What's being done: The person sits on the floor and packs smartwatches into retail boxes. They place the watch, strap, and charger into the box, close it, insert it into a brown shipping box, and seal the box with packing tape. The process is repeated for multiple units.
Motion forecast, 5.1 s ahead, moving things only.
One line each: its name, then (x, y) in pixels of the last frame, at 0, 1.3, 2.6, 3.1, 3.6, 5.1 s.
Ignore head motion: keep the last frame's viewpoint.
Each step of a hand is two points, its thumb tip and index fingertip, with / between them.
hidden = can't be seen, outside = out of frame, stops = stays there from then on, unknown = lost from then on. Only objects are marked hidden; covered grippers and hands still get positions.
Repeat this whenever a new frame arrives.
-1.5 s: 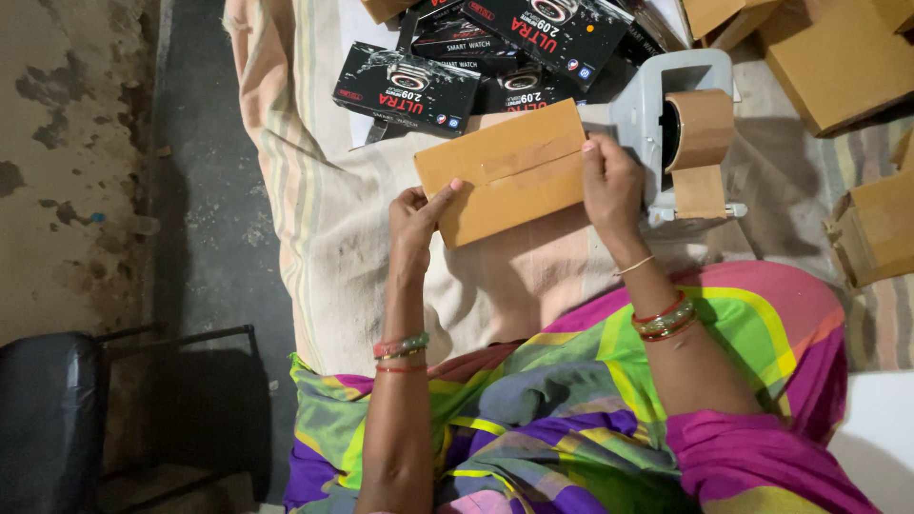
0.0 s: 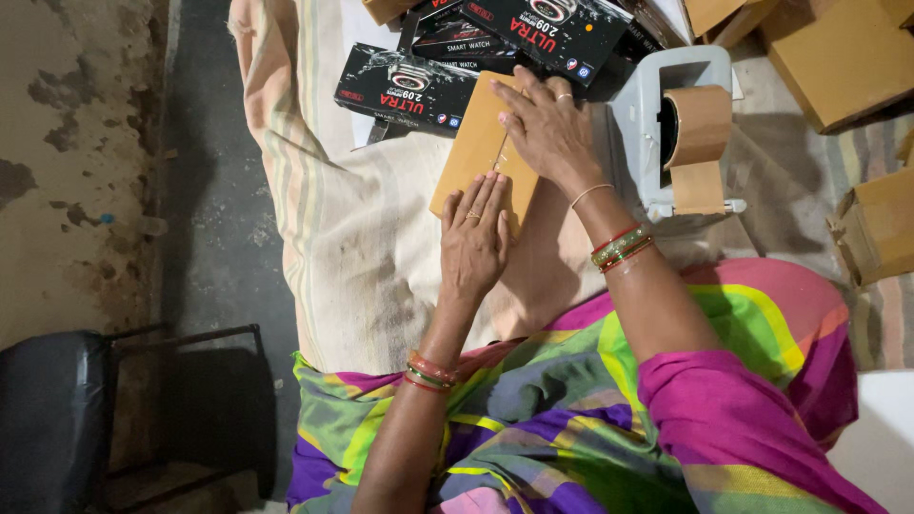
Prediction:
brown cardboard shipping box: (490, 157) (387, 18) hidden hidden hidden hidden
black smartwatch box (printed lid): (547, 26) (547, 26) (547, 26) (547, 26) (547, 26) (549, 166)
left hand: (503, 213)/(501, 176) (360, 59)/(376, 59) unknown
right hand: (504, 117)/(495, 83) (570, 138)/(576, 107) (552, 182)/(552, 166) (552, 178)/(552, 160) (551, 175)/(551, 157) (539, 199)/(556, 136)

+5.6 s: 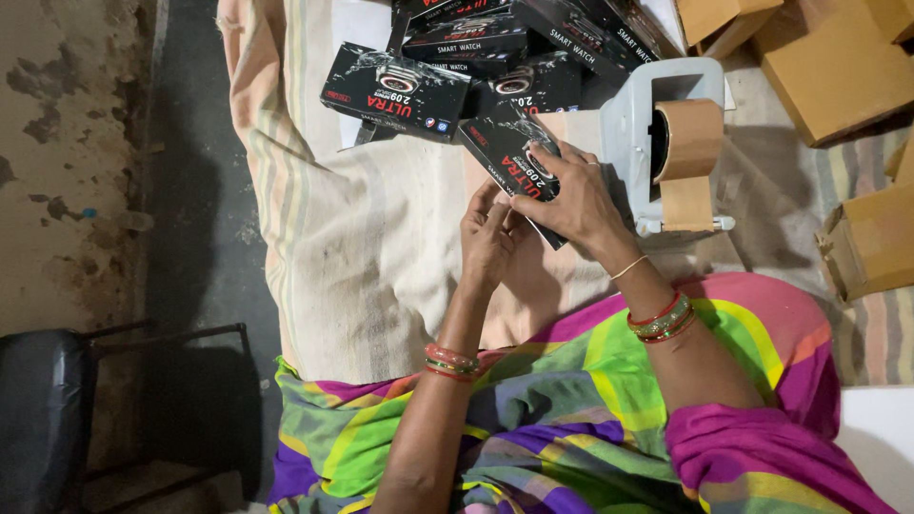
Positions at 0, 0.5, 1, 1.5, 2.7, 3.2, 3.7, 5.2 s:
black smartwatch box (printed lid): (523, 171) (532, 150) (552, 142) (539, 156) (504, 209) stops
white tray with watch, strap and charger: hidden (521, 189) (516, 193) (457, 202) (495, 188) (492, 184) (493, 185) (505, 178)
left hand: (504, 199)/(504, 178) (494, 194)/(506, 181) (487, 209)/(487, 190) (424, 224)/(425, 201) (487, 223)/(464, 190) (505, 214)/(468, 183) (518, 219)/(471, 187) (520, 218)/(500, 193)
right hand: (517, 203)/(536, 147) (541, 173)/(546, 149) (557, 161)/(552, 146) (549, 166)/(555, 131) (542, 177)/(527, 174) (540, 177)/(526, 170) (540, 180)/(526, 172) (564, 219)/(543, 156)

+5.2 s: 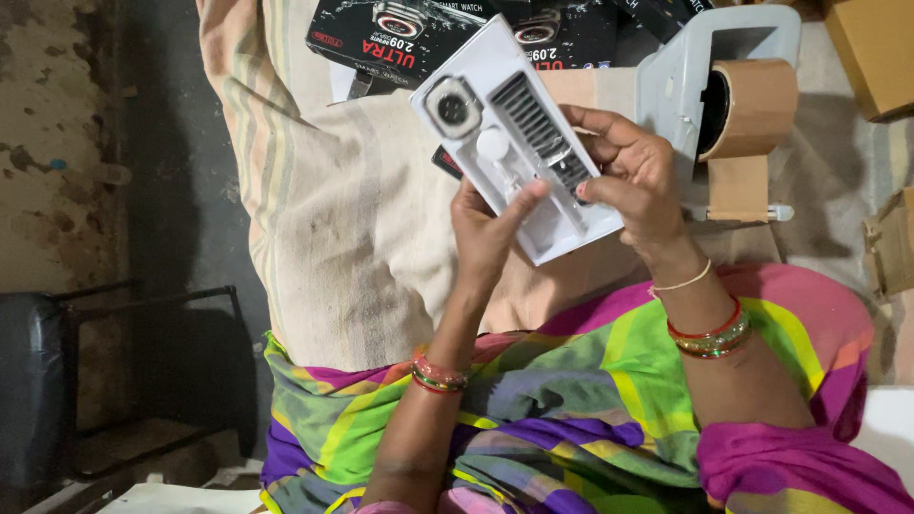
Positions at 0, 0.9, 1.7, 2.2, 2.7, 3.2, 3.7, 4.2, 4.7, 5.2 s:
black smartwatch box (printed lid): (514, 174) (514, 174) (529, 164) (534, 122) (513, 149) (517, 156) (528, 166) (529, 168) stops
white tray with watch, strap and charger: (517, 141) (537, 122) (425, 133) (480, 157) hidden hidden hidden hidden hidden hidden
left hand: (532, 188)/(510, 159) (546, 189)/(528, 175) (409, 172)/(402, 149) (465, 187)/(451, 167) (477, 175)/(497, 153) (498, 170)/(501, 156) (473, 149)/(460, 134) (466, 148)/(458, 139) (439, 154)/(450, 135) (447, 155)/(461, 144)
right hand: (584, 191)/(563, 117) (594, 172)/(578, 99) (528, 233)/(538, 132) (532, 187)/(575, 105) (509, 228)/(530, 134) (530, 266)/(520, 157) (554, 265)/(529, 163) (568, 271)/(519, 174) (545, 229)/(511, 149) (545, 232)/(506, 171)

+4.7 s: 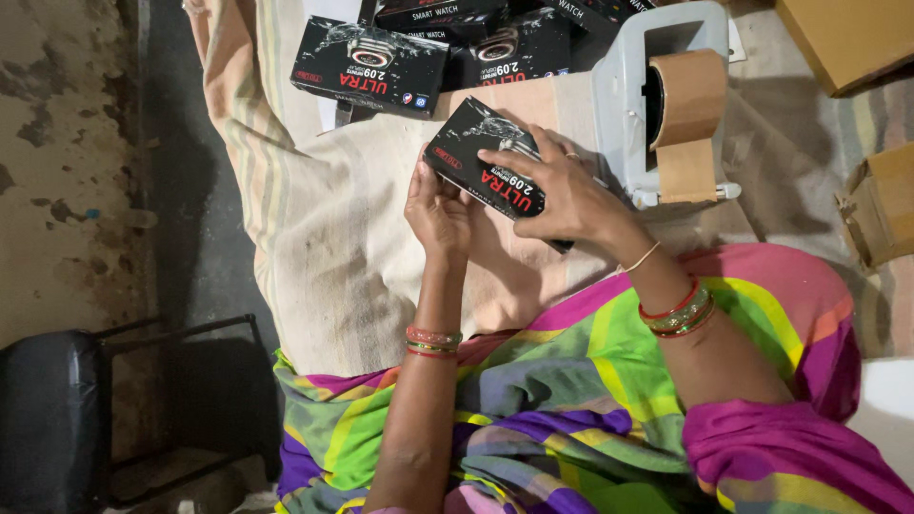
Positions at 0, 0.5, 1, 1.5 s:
black smartwatch box (printed lid): (504, 171) (507, 175) (507, 162) (529, 165)
left hand: (420, 166)/(430, 147) (429, 166)/(442, 155) (470, 146)/(464, 137) (500, 161)/(460, 134)
right hand: (522, 228)/(479, 155) (523, 231)/(480, 176) (503, 221)/(484, 145) outside

